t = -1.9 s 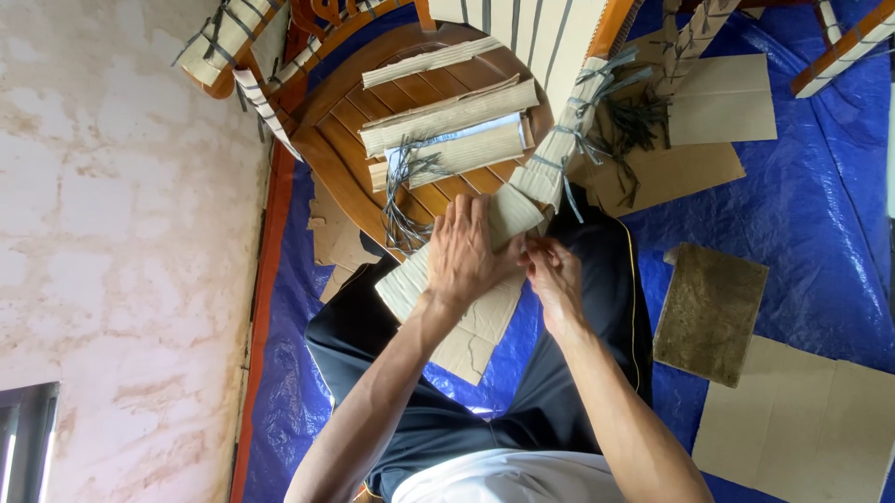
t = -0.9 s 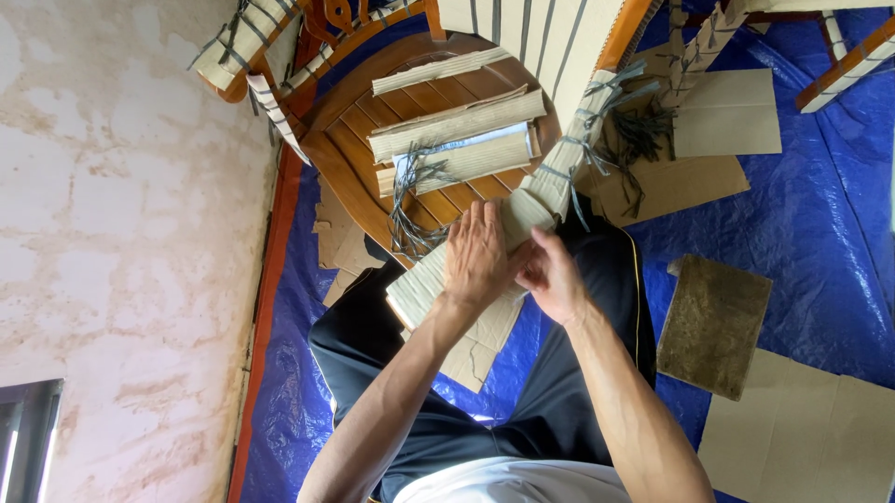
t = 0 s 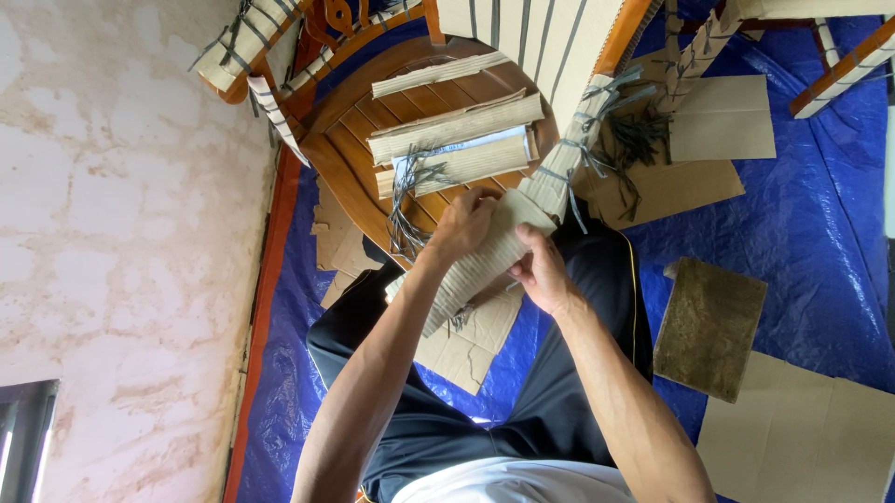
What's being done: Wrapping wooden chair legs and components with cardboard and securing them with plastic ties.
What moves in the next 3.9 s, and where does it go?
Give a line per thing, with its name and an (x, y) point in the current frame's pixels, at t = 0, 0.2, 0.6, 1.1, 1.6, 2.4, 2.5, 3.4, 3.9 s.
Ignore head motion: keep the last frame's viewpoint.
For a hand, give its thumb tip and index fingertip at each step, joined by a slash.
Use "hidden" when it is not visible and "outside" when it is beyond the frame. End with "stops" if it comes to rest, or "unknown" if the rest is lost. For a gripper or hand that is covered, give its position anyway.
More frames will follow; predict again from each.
grey plastic tie: hidden hidden hidden (543, 246) (521, 250) (514, 224) (516, 220) (519, 231) (523, 226)
left hand: (489, 196)/(498, 199) (492, 197)/(494, 187) (481, 193)/(478, 176) (477, 195)/(476, 177) (477, 200)/(480, 177) (500, 222)/(502, 207) (503, 223)/(505, 211) (515, 231)/(511, 216) (526, 225)/(515, 221)
right hand: (524, 229)/(514, 239) (522, 227)/(515, 235) (525, 232)/(533, 254) (521, 235)/(544, 231) (539, 244)/(533, 231) (525, 227)/(525, 217) (524, 223)/(527, 211) (520, 241)/(517, 228) (524, 236)/(533, 231)

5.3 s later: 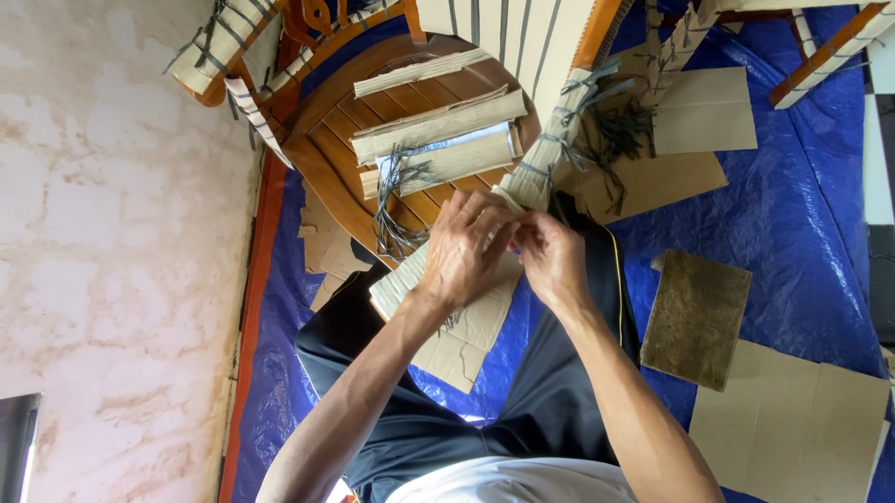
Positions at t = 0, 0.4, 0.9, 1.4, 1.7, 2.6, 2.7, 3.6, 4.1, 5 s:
bundle of grey plastic ties: (389, 200) (389, 200) (389, 200) (389, 200) (389, 200) (389, 200) (389, 200) (389, 200) (389, 200) (378, 181)
left hand: (512, 229)/(514, 215) (495, 224)/(510, 199) (501, 233)/(510, 207) (504, 217)/(511, 209) (509, 220)/(516, 210) (507, 223)/(512, 211) (506, 223)/(511, 210) (512, 215)/(505, 210) (458, 191)/(472, 179) (380, 184)/(373, 190)
right hand: (517, 233)/(511, 228) (509, 235)/(508, 231) (516, 240)/(516, 230) (517, 226)/(522, 221) (514, 225)/(523, 224) (518, 222)/(527, 221) (518, 222)/(527, 220) (527, 241)/(532, 238) (548, 266)/(559, 246) (417, 186)/(417, 188)

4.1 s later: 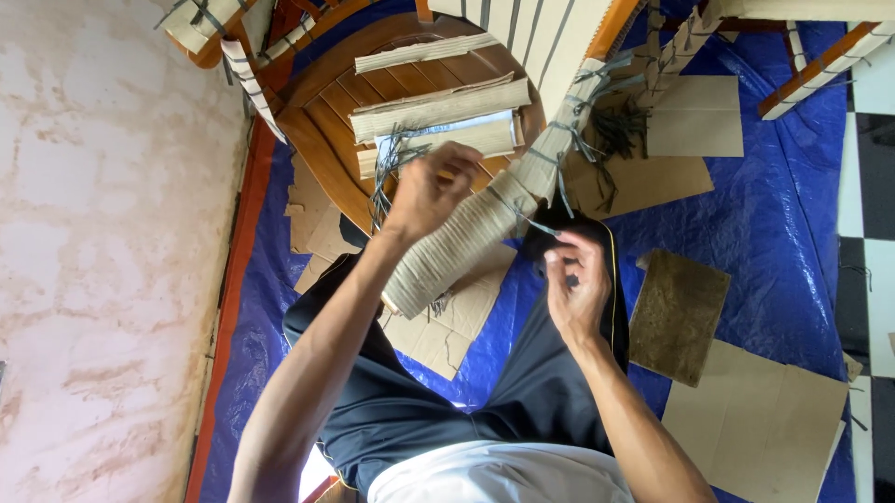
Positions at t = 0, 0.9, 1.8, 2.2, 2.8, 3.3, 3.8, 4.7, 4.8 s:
bundle of grey plastic ties: (385, 176) (378, 160) (379, 142) (369, 168) (376, 163) (380, 179) stops
grey plastic tie: hidden hidden hidden (455, 113) (491, 164) (454, 175) (380, 138) (459, 195) (464, 197)
left hand: (465, 174)/(480, 162) (380, 163)/(372, 169) (370, 152)/(377, 147) (367, 176)/(368, 184) (419, 168)/(423, 148) (435, 195)/(438, 165) (407, 149)/(391, 137) (456, 183)/(448, 194) (464, 196)/(460, 187)
right hand: (550, 254)/(562, 235) (423, 165)/(421, 168) (407, 128)/(404, 141) (446, 104)/(443, 110) (511, 146)/(502, 148) (469, 168)/(466, 166) (566, 202)/(565, 189) (484, 231)/(480, 215) (487, 232)/(483, 213)

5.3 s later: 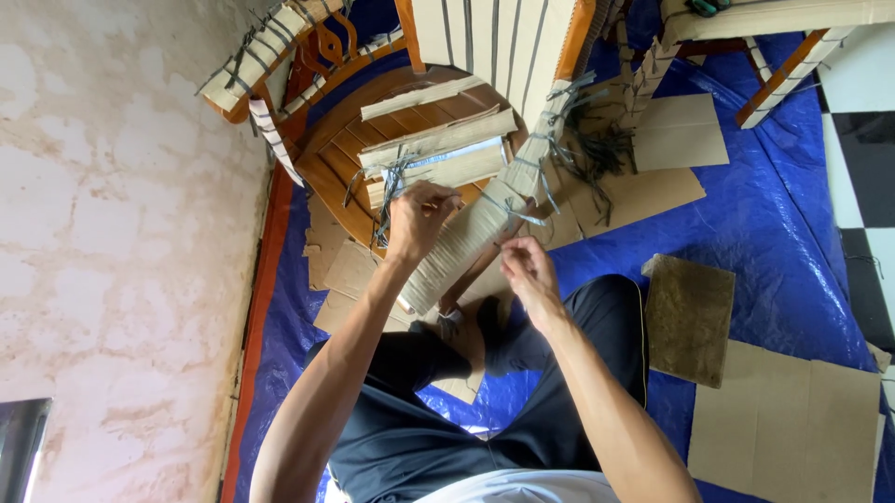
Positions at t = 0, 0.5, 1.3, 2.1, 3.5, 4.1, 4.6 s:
left hand: (451, 198)/(454, 194) (484, 227)/(488, 224) (483, 216)/(487, 210) (479, 218)/(480, 218) (493, 220)/(489, 221) (467, 226)/(465, 225) (491, 236)/(487, 223)
right hand: (504, 256)/(502, 250) (503, 244)/(499, 232) (494, 243)/(491, 236) (494, 241)/(500, 235) (499, 243)/(501, 236) (500, 249)/(504, 249) (489, 237)/(488, 223)

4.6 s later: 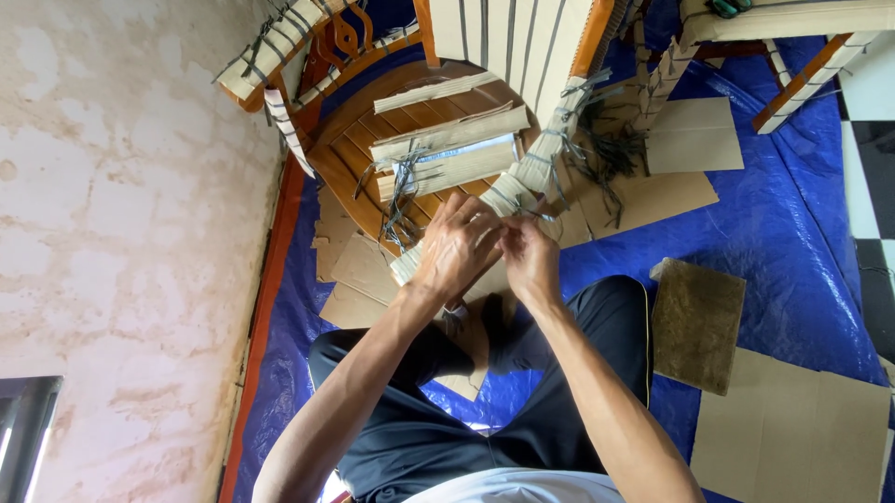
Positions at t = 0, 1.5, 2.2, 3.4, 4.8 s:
left hand: (502, 235)/(499, 222) (499, 218)/(506, 217) (488, 214)/(502, 210) (415, 227)/(413, 212) (455, 209)/(466, 220)
right hand: (500, 237)/(499, 222) (504, 228)/(515, 225) (516, 238)/(518, 232) (460, 260)/(462, 252) (473, 260)/(474, 237)

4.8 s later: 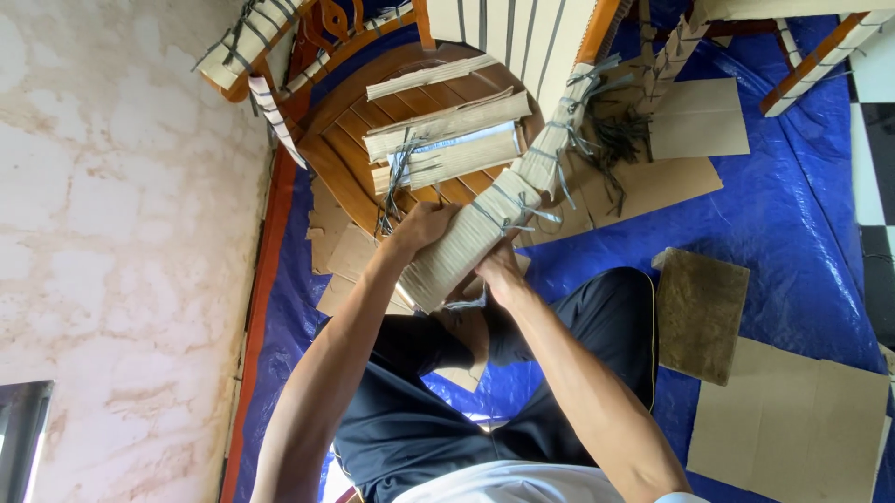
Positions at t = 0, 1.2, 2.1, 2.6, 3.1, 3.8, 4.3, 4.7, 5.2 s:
grey plastic tie: (468, 300) (472, 245) (472, 251) (481, 250) (473, 247) (485, 251) (475, 244) stops
left hand: (452, 204)/(464, 215) (453, 254)/(455, 237) (473, 220)/(477, 214) (478, 243)/(473, 246) (453, 211)/(449, 211) (478, 265)/(480, 249) (469, 225)/(475, 219) (475, 246)/(476, 240) (473, 230)/(487, 227)
right hand: (471, 256)/(472, 232) (491, 253)/(486, 245) (481, 261)/(475, 250) (486, 254)/(491, 248) (486, 269)/(490, 271) (484, 248)/(482, 231) (478, 249)/(476, 248) (482, 255)/(483, 246) (481, 244)/(490, 241)

